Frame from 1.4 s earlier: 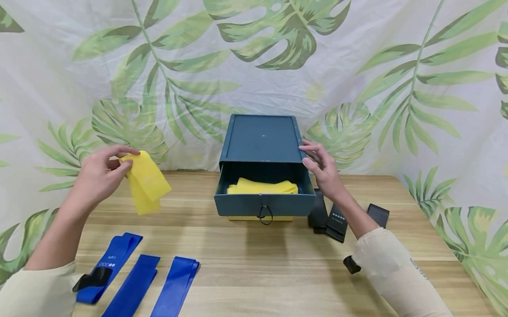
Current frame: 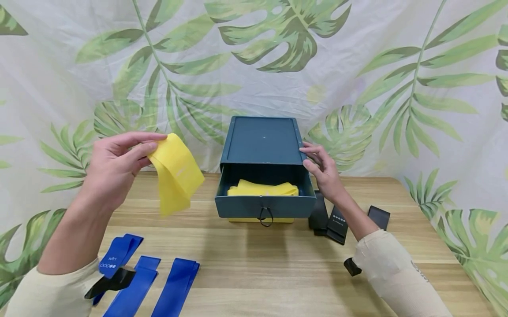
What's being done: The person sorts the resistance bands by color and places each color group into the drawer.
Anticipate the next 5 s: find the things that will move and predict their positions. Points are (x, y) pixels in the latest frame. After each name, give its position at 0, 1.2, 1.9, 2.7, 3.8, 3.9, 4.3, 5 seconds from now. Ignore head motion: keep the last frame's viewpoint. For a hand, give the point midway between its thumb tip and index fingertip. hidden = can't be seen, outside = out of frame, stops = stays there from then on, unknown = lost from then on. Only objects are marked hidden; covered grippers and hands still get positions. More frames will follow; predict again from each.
yellow resistance band: (176, 173) (224, 156) (253, 149) (289, 146) (289, 166) (277, 175) (260, 186) (261, 187)
left hand: (154, 142) (202, 126) (235, 118) (275, 122) (268, 158) (260, 164) (237, 175) (229, 190)

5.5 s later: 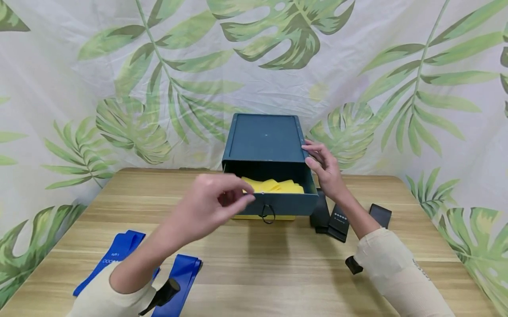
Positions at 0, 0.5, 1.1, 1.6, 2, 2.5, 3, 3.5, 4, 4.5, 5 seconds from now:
teal top drawer: (268, 197) (268, 196) (266, 188) (267, 176) stops
teal middle drawer: hidden hidden hidden (275, 195) (275, 195) (275, 195) (270, 194) (266, 201) (265, 208) (266, 213) (266, 218)
left hand: (244, 199) (261, 223) (258, 212) (260, 192) (259, 186) (254, 205) (255, 212) (255, 225) (255, 236) (255, 247) (254, 255)

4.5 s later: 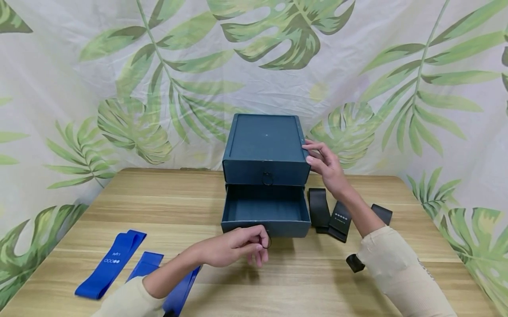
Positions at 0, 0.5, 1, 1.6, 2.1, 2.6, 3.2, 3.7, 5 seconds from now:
blue resistance band: (180, 291) (180, 291) (180, 291) (180, 291) (180, 291) (180, 291) (179, 290) (177, 286) (197, 234)
left hand: (256, 246) (255, 255) (255, 257) (234, 252) (194, 227) (188, 247) (185, 258) (185, 255) (190, 208)

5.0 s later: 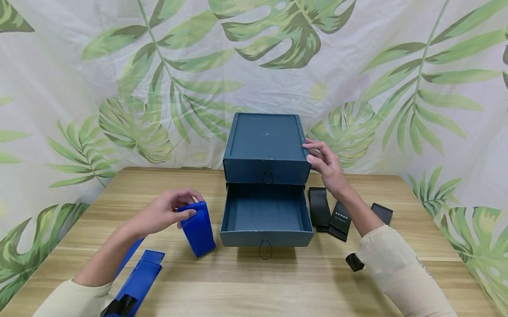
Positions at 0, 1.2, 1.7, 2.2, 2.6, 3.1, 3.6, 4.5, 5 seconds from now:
blue resistance band: (198, 229) (205, 209) (205, 208) (206, 205) (213, 196) (245, 194) (259, 196) (292, 201) (281, 213)
left hand: (191, 206) (195, 188) (195, 186) (199, 183) (210, 170) (231, 169) (249, 170) (287, 177) (270, 196)

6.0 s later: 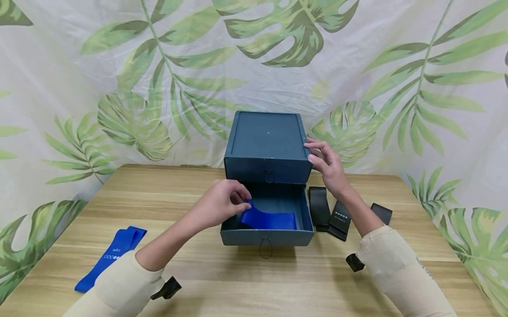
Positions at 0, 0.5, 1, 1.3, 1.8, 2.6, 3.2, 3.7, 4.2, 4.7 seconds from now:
blue resistance band: (144, 276) (144, 276) (144, 276) (144, 276) (144, 276) (144, 276) (143, 280) (168, 255) (168, 252) (173, 244)
left hand: (240, 203) (217, 191) (185, 205) (176, 217) (161, 245) (145, 253) (140, 257) (160, 229) (162, 232) (163, 221)

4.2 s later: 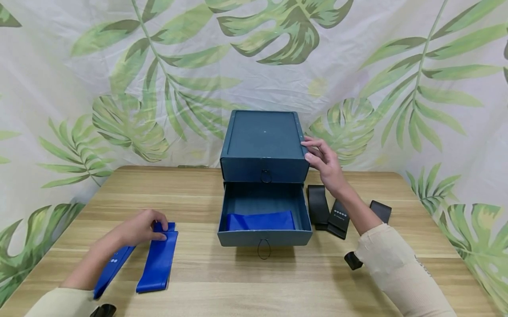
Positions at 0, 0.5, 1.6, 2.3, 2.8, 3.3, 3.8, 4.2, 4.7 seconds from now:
blue resistance band: (160, 259) (162, 251) (186, 213) (209, 190) (252, 188) (287, 198) (286, 204) (273, 214) (266, 215)
left hand: (159, 234) (160, 223) (174, 194) (199, 166) (244, 166) (282, 176) (280, 188) (258, 201) (246, 205)

